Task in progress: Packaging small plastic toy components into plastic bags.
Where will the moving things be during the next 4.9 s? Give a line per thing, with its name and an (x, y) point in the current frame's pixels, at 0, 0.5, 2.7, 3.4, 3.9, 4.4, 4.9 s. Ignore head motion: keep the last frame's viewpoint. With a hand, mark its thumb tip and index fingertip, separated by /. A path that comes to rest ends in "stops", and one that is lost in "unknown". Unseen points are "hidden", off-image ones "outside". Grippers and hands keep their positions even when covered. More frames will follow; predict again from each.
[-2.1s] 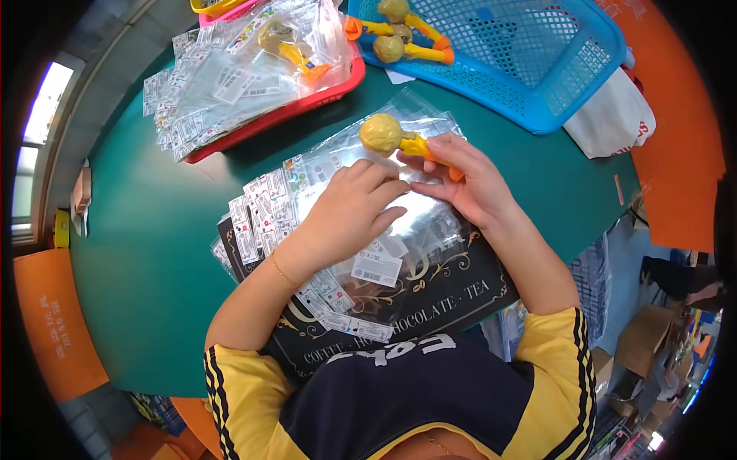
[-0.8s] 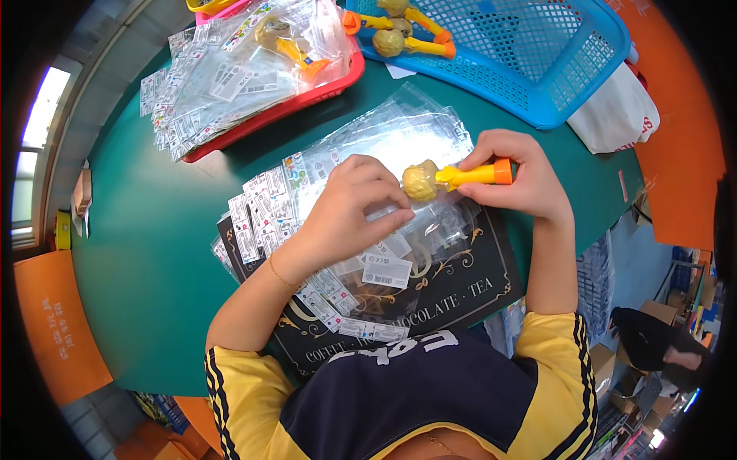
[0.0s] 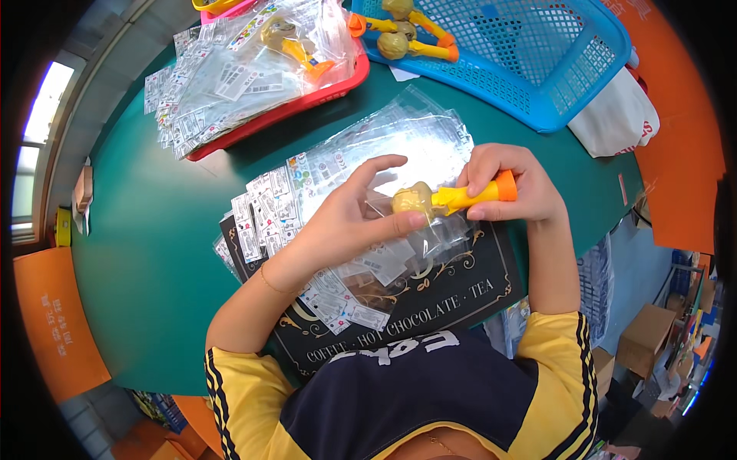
yellow toy bird leg with orange foot: (454, 198) (449, 219) (399, 223) (406, 236) (409, 240) (409, 245) (425, 235)
clear plastic bag with barcode label: (389, 255) (389, 266) (381, 267) (384, 278) (384, 278) (384, 278) (387, 272)
left hand: (421, 218)/(400, 168) (405, 191)/(419, 179) (388, 179)/(409, 171) (397, 188)/(417, 177) (396, 191)/(415, 182) (400, 192)/(419, 181) (410, 204)/(429, 209)
right hand: (471, 217)/(479, 194) (466, 241)/(475, 221) (424, 188)/(413, 169) (436, 207)/(438, 196) (440, 210)/(414, 184) (443, 223)/(422, 196) (459, 203)/(439, 179)

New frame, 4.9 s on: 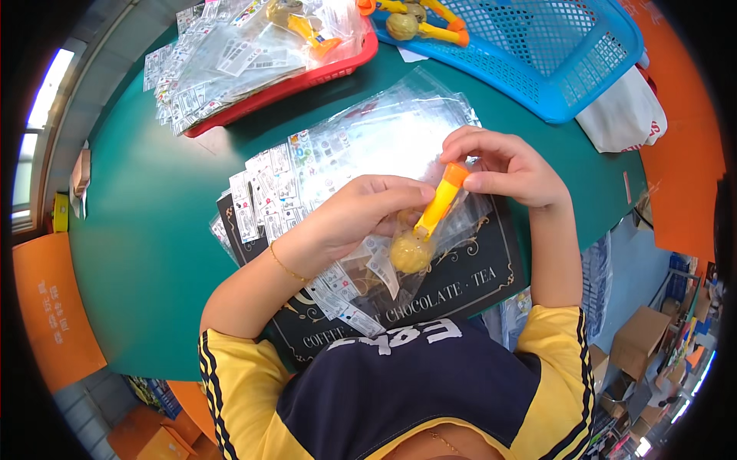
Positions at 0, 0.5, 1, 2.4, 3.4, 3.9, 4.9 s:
yellow toy bird leg with orange foot: (430, 219) (416, 234) (401, 221) (382, 234) (396, 243) (406, 232) (427, 245)
clear plastic bag with barcode label: (389, 255) (382, 255) (380, 251) (377, 242) (394, 246) (404, 238) (425, 248)
left hand: (415, 186)/(434, 193) (418, 194)/(424, 204) (394, 163)/(401, 171) (381, 139)/(388, 146) (378, 139)/(388, 145) (377, 134)/(385, 143) (405, 180)/(416, 170)
right hand: (466, 187)/(447, 161) (454, 212)/(449, 190) (443, 197)/(434, 174) (420, 201)/(423, 194) (421, 181)/(417, 163) (432, 174)/(431, 168) (427, 172)/(417, 158)

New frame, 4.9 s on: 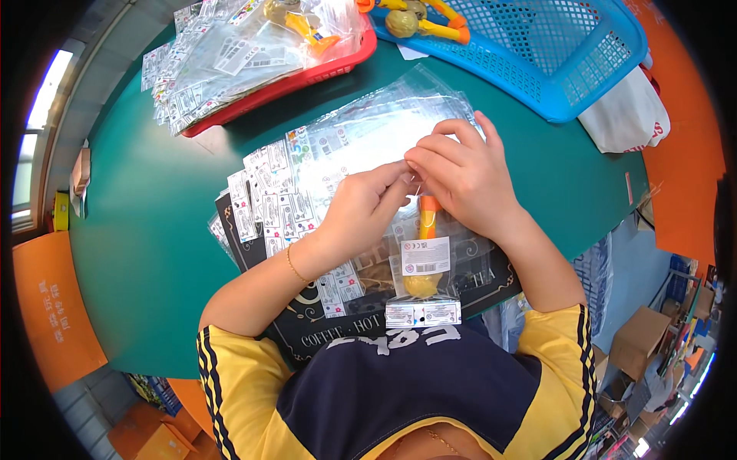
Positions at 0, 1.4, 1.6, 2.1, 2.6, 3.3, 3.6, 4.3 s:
yellow toy bird leg with orange foot: (425, 245) (414, 204) (415, 210) (435, 225) (436, 213) (426, 236) (427, 238) (420, 239)
clear plastic bag with barcode label: (424, 248) (414, 219) (417, 222) (437, 234) (436, 223) (422, 244) (424, 245) (415, 245)
left hand: (403, 180)/(415, 169) (370, 133)/(389, 124) (370, 137)/(390, 127) (388, 141)/(415, 137) (410, 162)/(420, 140) (432, 199)/(436, 192) (430, 210)/(433, 195) (425, 207)/(431, 191)
right hand: (426, 172)/(416, 158) (466, 296)/(466, 285) (474, 300)/(477, 294) (542, 204)/(531, 189) (451, 158)/(451, 153) (495, 176)/(476, 180) (488, 191)/(473, 186) (471, 228)/(451, 199)

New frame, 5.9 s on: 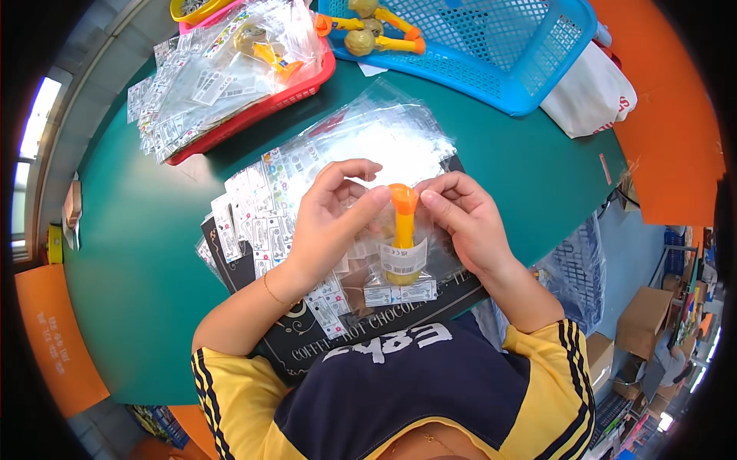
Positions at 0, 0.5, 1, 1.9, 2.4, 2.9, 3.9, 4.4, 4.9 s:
left hand: (375, 192)/(377, 168) (376, 188)/(374, 187) (382, 194)/(382, 183) (372, 187)/(377, 175) (367, 191)/(369, 195) (358, 199)/(367, 207) (370, 190)/(365, 170) (382, 197)/(374, 198) (380, 196)/(368, 196)
right hand: (432, 193)/(428, 191) (432, 187)/(432, 183) (425, 192)/(420, 187) (434, 187)/(421, 180) (443, 192)/(442, 195) (441, 197)/(447, 209) (445, 191)/(453, 204) (451, 195)/(451, 208) (438, 207)/(422, 196)

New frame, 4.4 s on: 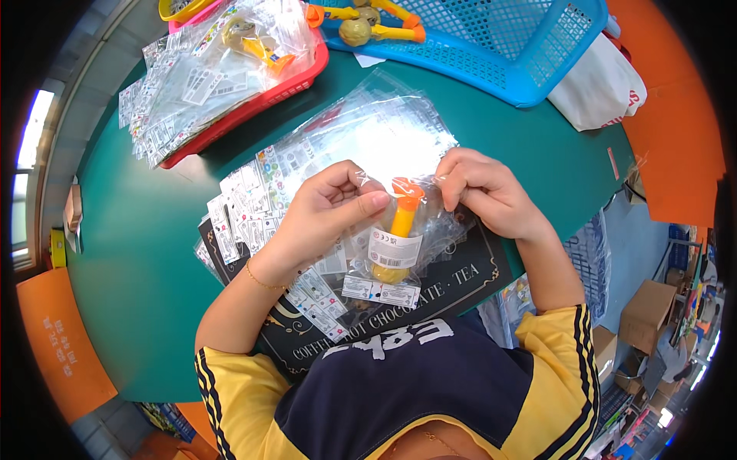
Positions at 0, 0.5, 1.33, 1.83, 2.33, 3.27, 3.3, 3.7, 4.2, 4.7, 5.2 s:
yellow toy bird leg with orange foot: (398, 231) (397, 230) (464, 247) hidden hidden hidden hidden hidden hidden hidden hidden
clear plastic bag with barcode label: (395, 242) (394, 239) (455, 259) hidden hidden hidden hidden hidden hidden hidden hidden
yellow toy bird leg with orange foot: (381, 32) (381, 32) (381, 32) (381, 32) (381, 32) (381, 32) (381, 32) (384, 31) (436, 105) (432, 181) (429, 180)
left hand: (381, 197)/(373, 197) (379, 196)/(366, 195) (399, 219)/(399, 209) (399, 232)/(414, 201) (397, 235)/(405, 200) (394, 228)/(395, 217) (392, 228)/(394, 218) (386, 225)/(394, 218) (393, 211)/(398, 196) (390, 211)/(388, 194) (392, 198)/(382, 179)
right hand: (454, 194)/(454, 208) (440, 206)/(423, 194) (499, 205)/(478, 198) (498, 301)/(498, 296) (518, 281)/(528, 274) (431, 218)/(419, 196) (430, 219)/(418, 196) (406, 58)/(403, 41) (465, 99)/(456, 84) (451, 182)/(442, 159) (463, 172)/(447, 151)

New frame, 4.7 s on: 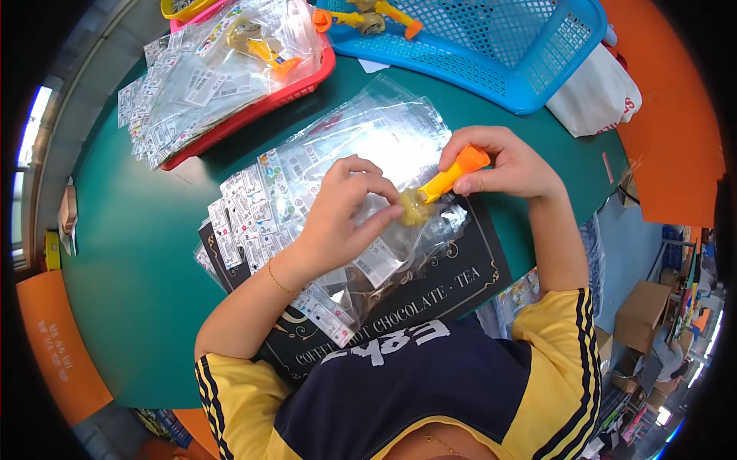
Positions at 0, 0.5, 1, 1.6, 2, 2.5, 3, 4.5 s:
yellow toy bird leg with orange foot: (438, 187) (436, 186) (414, 219) (388, 213) (374, 217) (373, 213) (375, 202) (369, 219)
clear plastic bag with barcode label: (378, 264) (371, 265) (370, 273) (367, 278) (365, 269) (369, 270) (369, 267) (354, 263)
left hand: (394, 217)/(392, 200) (398, 203)/(386, 185) (391, 201)/(405, 196) (380, 181)/(408, 193) (365, 167)/(400, 172) (355, 161)/(393, 160) (355, 154)/(394, 156) (347, 156)/(383, 152)
right hand: (455, 188)/(447, 166) (468, 178)/(453, 158) (449, 220)/(436, 197) (411, 192)/(391, 171) (411, 179)/(395, 158) (394, 173)/(379, 143) (411, 168)/(397, 155) (406, 192)/(393, 171)

